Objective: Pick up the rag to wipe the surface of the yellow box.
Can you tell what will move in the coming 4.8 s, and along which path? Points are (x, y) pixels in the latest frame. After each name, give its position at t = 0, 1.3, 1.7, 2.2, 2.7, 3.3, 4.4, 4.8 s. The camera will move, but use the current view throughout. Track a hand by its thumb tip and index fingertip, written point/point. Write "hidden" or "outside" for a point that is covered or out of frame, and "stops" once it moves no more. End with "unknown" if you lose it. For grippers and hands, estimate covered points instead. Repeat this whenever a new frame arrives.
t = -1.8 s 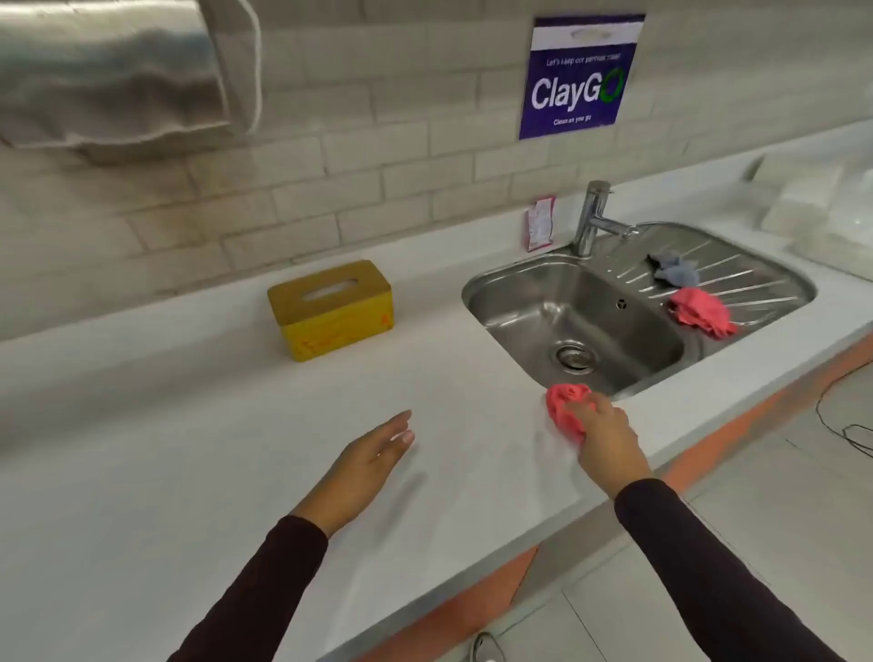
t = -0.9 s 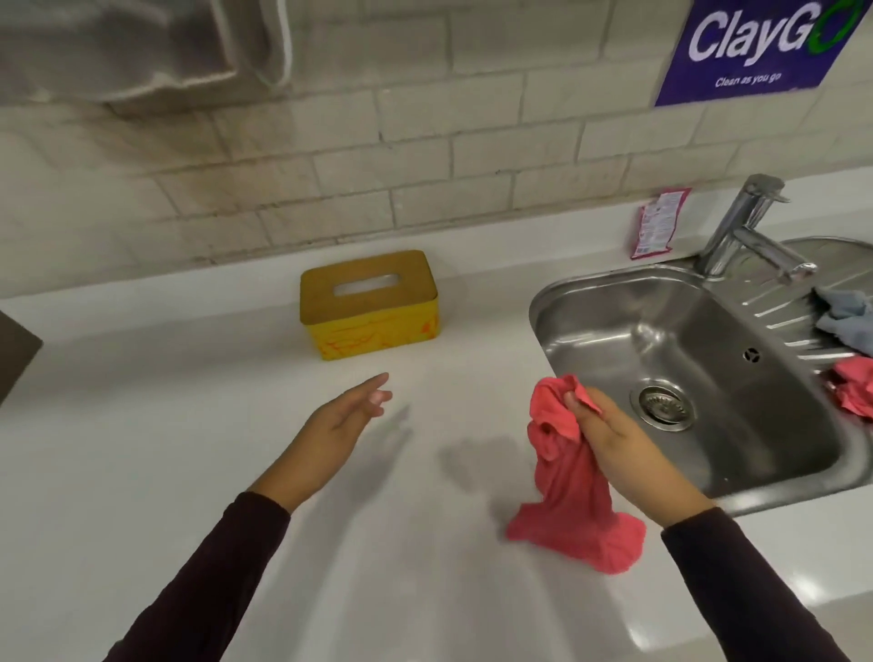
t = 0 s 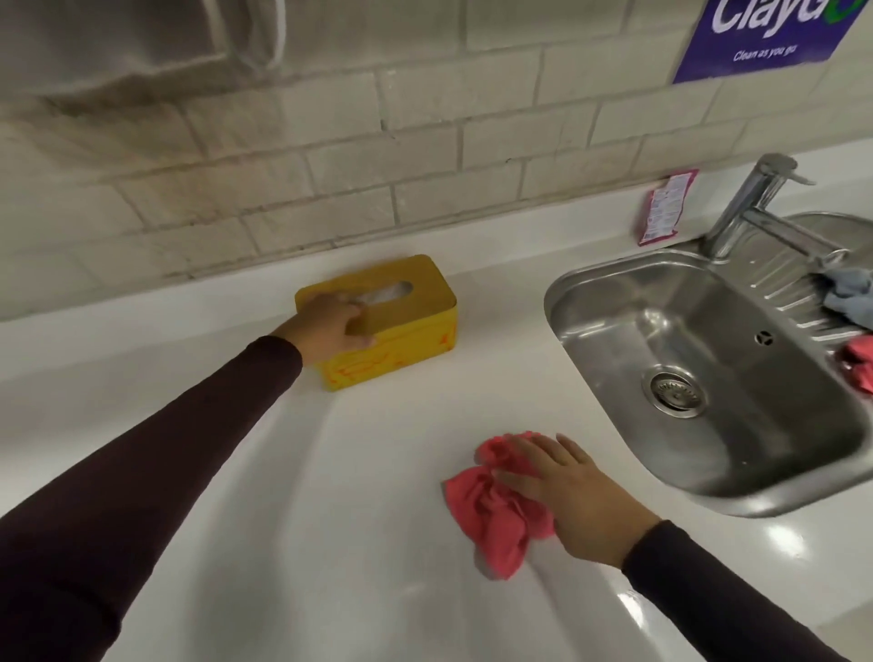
yellow tissue box: (381, 321) (413, 506) (407, 503) (407, 497) (409, 497) (412, 496) stops
pink rag: (503, 502) (521, 476) (493, 487) (476, 485) (465, 490) (468, 501) (452, 517) (441, 502)
left hand: (376, 341)/(371, 314) (385, 481)/(403, 457) (382, 470)/(404, 458) (381, 465)/(401, 450) (380, 462)/(397, 449) stops
right hand: (542, 508)/(489, 472) (517, 444)/(509, 401) (483, 467)/(476, 435) (460, 467)/(452, 426) (451, 466)/(435, 438) (448, 490)/(437, 455) (427, 499)/(420, 469) (414, 484)/(408, 458)

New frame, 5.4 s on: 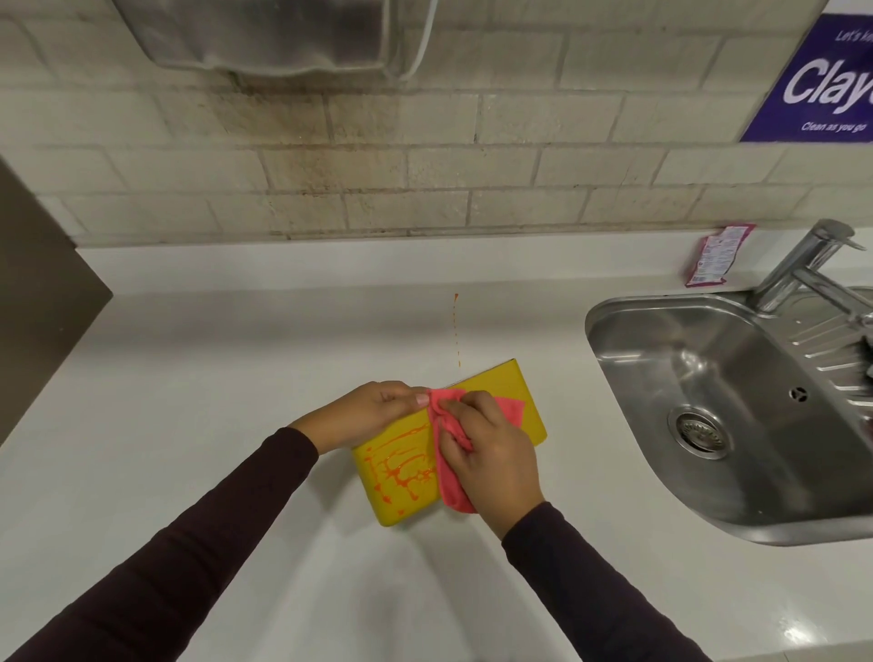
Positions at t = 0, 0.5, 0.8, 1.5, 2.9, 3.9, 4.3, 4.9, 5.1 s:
pink rag: (465, 444) (454, 448) (478, 450) (458, 467) (433, 487) (392, 493) (376, 489) (374, 495) (374, 499)
left hand: (430, 394)/(442, 401) (426, 389)/(435, 396) (426, 392)/(436, 391) (432, 400)/(439, 395) (431, 391)/(438, 392) (427, 389)/(430, 389) stops
right hand: (440, 424)/(439, 405) (438, 424)/(434, 406) (468, 430)/(464, 415) (450, 433)/(444, 414) (436, 456)/(428, 438) (399, 469)/(387, 451) (386, 446)/(381, 432) (389, 449)/(376, 421) (380, 471)/(362, 445)

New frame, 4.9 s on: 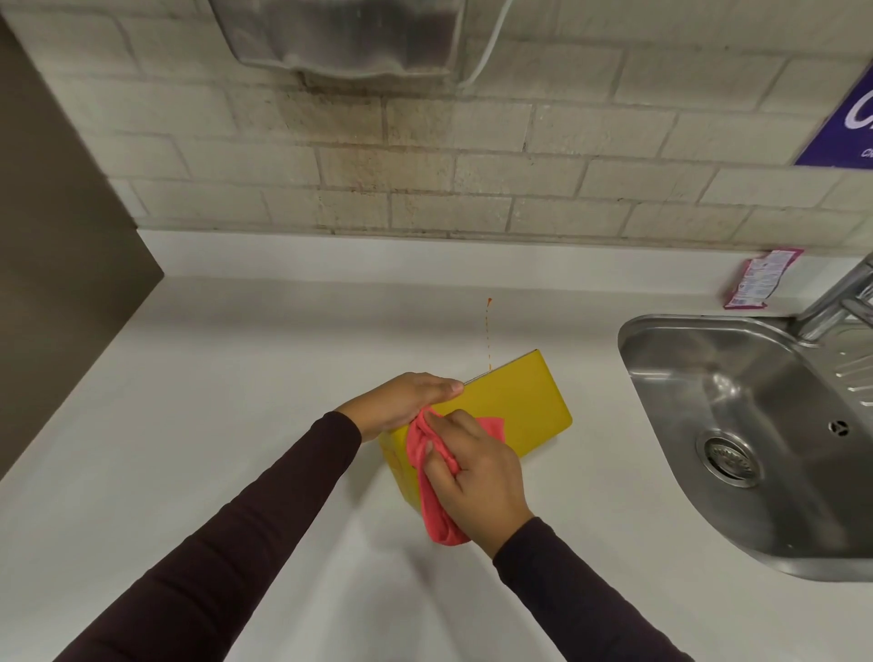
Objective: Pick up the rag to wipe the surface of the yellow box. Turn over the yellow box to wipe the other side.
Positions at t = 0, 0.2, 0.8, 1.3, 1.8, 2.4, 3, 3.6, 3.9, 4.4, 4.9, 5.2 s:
yellow tissue box: (473, 427) (472, 426) (473, 426) (471, 430) (479, 437) (477, 442) (448, 425) (455, 415) (455, 414) (449, 413) (436, 420) (426, 416)
pink rag: (443, 472) (441, 478) (473, 514) (599, 522) (618, 538) (626, 546) (626, 546) (626, 546) (626, 546) (593, 536) (641, 466) (508, 409)
left hand: (462, 388)/(466, 388) (462, 387)/(464, 387) (462, 384)/(463, 385) (459, 383)/(468, 391) (464, 391)/(484, 406) (464, 394)/(471, 392) (430, 349)/(460, 377) (410, 379)/(435, 371) (399, 371)/(429, 366) (392, 368)/(425, 367) (386, 364)/(423, 367) (385, 355)/(420, 363)
right hand: (429, 440)/(416, 413) (418, 461)/(402, 434) (434, 506)/(419, 499) (571, 476)/(566, 469) (584, 509)/(597, 493) (571, 463)/(558, 448) (520, 491)/(505, 455) (483, 507)/(461, 479) (620, 490)/(602, 464) (568, 526)/(581, 506) (583, 418)/(604, 353) (480, 407)/(478, 348)

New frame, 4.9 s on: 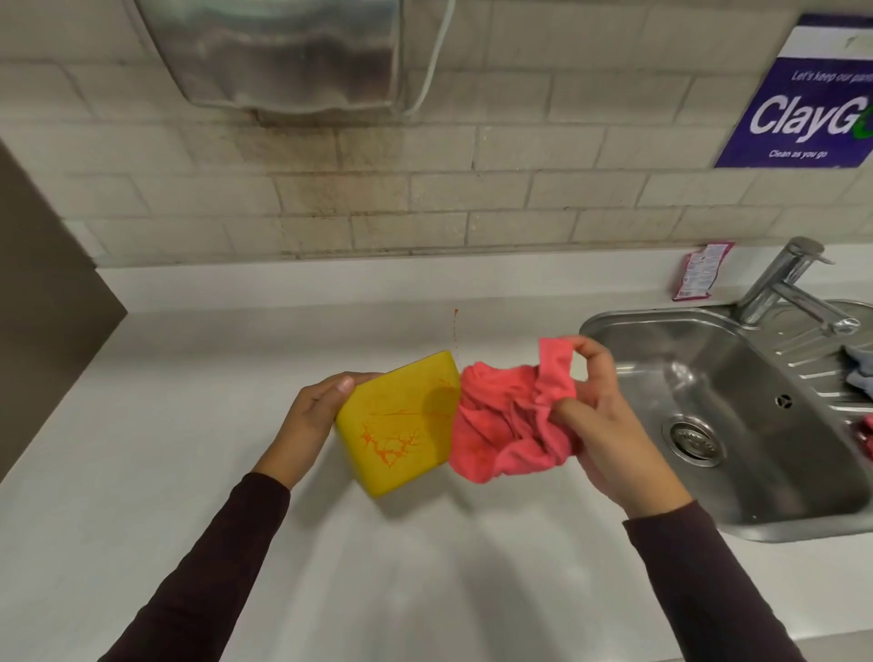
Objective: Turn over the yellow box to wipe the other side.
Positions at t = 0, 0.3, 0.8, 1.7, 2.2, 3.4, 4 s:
pink rag: (517, 415) (437, 392) (423, 391) (405, 405) (400, 404) (386, 395) (348, 406)
right hand: (535, 408)/(549, 348) (442, 408)/(437, 354) (448, 411)/(430, 357) (445, 430)/(428, 380) (441, 410)/(431, 365) (415, 401)/(409, 361) (382, 411)/(363, 373)

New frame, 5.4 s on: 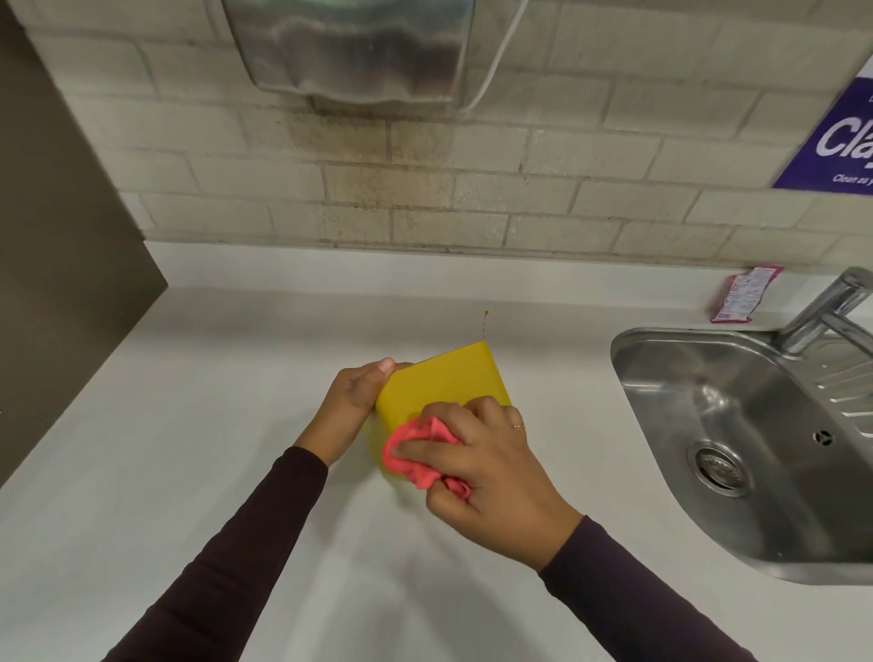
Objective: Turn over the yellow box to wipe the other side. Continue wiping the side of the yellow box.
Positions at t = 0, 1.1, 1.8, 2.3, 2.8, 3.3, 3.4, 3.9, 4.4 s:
yellow tissue box: (441, 410) (436, 412) (354, 500) (366, 478) (362, 477) (365, 473) (366, 472) (370, 470) (374, 468)
pink rag: (426, 455) (527, 438) (461, 498) (501, 454) (451, 412) (447, 378) (445, 385) (416, 420) (419, 424)
left hand: (393, 361)/(424, 369) (381, 374)/(411, 373) (391, 517)/(375, 445) (299, 531)/(326, 462) (299, 515)/(327, 462) (313, 471)/(329, 443) (310, 469)/(330, 442) (316, 467)/(332, 440) (322, 483)/(335, 437)
right hand: (425, 470)/(390, 449) (525, 448)/(503, 444) (477, 457)/(459, 459) (510, 439)/(499, 421) (456, 405)/(454, 384) (465, 353)/(465, 332) (462, 353)/(458, 333) (405, 434)/(412, 385) (419, 432)/(408, 395)

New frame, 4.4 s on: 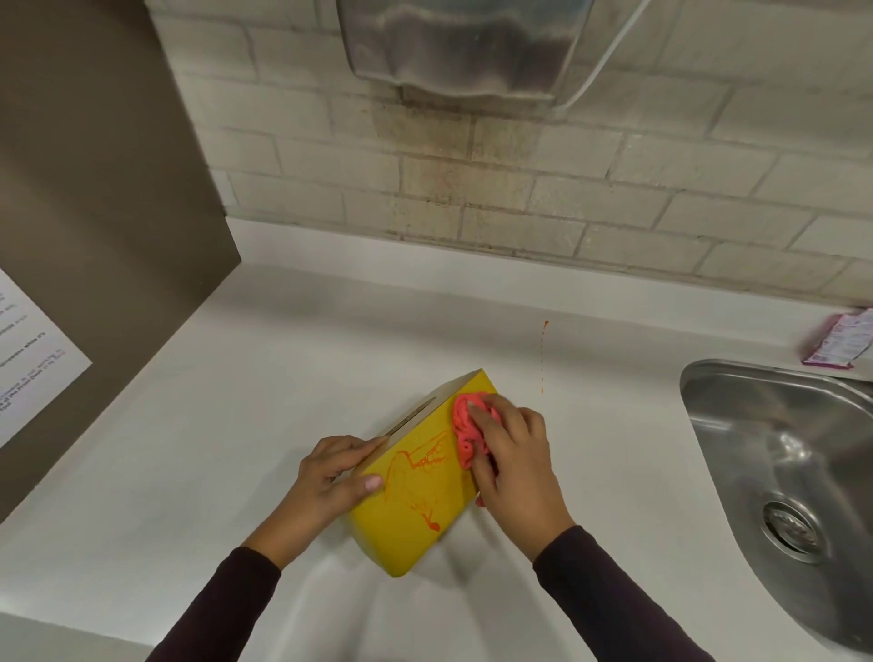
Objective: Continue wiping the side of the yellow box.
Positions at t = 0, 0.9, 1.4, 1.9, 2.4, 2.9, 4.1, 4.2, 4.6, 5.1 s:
yellow tissue box: (427, 474) (430, 469) (432, 467) (432, 465) (438, 464) (437, 463) (439, 458) (438, 460) (436, 451) (441, 456)
pink rag: (475, 433) (473, 433) (469, 436) (457, 452) (454, 457) (460, 454) (440, 501) (465, 480) (422, 510) (477, 543)
left hand: (378, 483)/(389, 434) (384, 485)/(396, 442) (390, 488)/(401, 440) (389, 488)/(399, 436) (397, 486)/(407, 437) (398, 491)/(405, 437) (393, 489)/(407, 433) (399, 487)/(408, 435) (392, 476)/(402, 432) (399, 477)/(401, 431)
right hand: (473, 441)/(466, 402) (475, 422)/(464, 385) (469, 427)/(459, 390) (456, 441)/(441, 402) (452, 448)/(436, 404) (458, 449)/(443, 404) (446, 507)/(415, 463) (468, 476)/(443, 435) (431, 515)/(394, 480) (489, 551)/(454, 539)

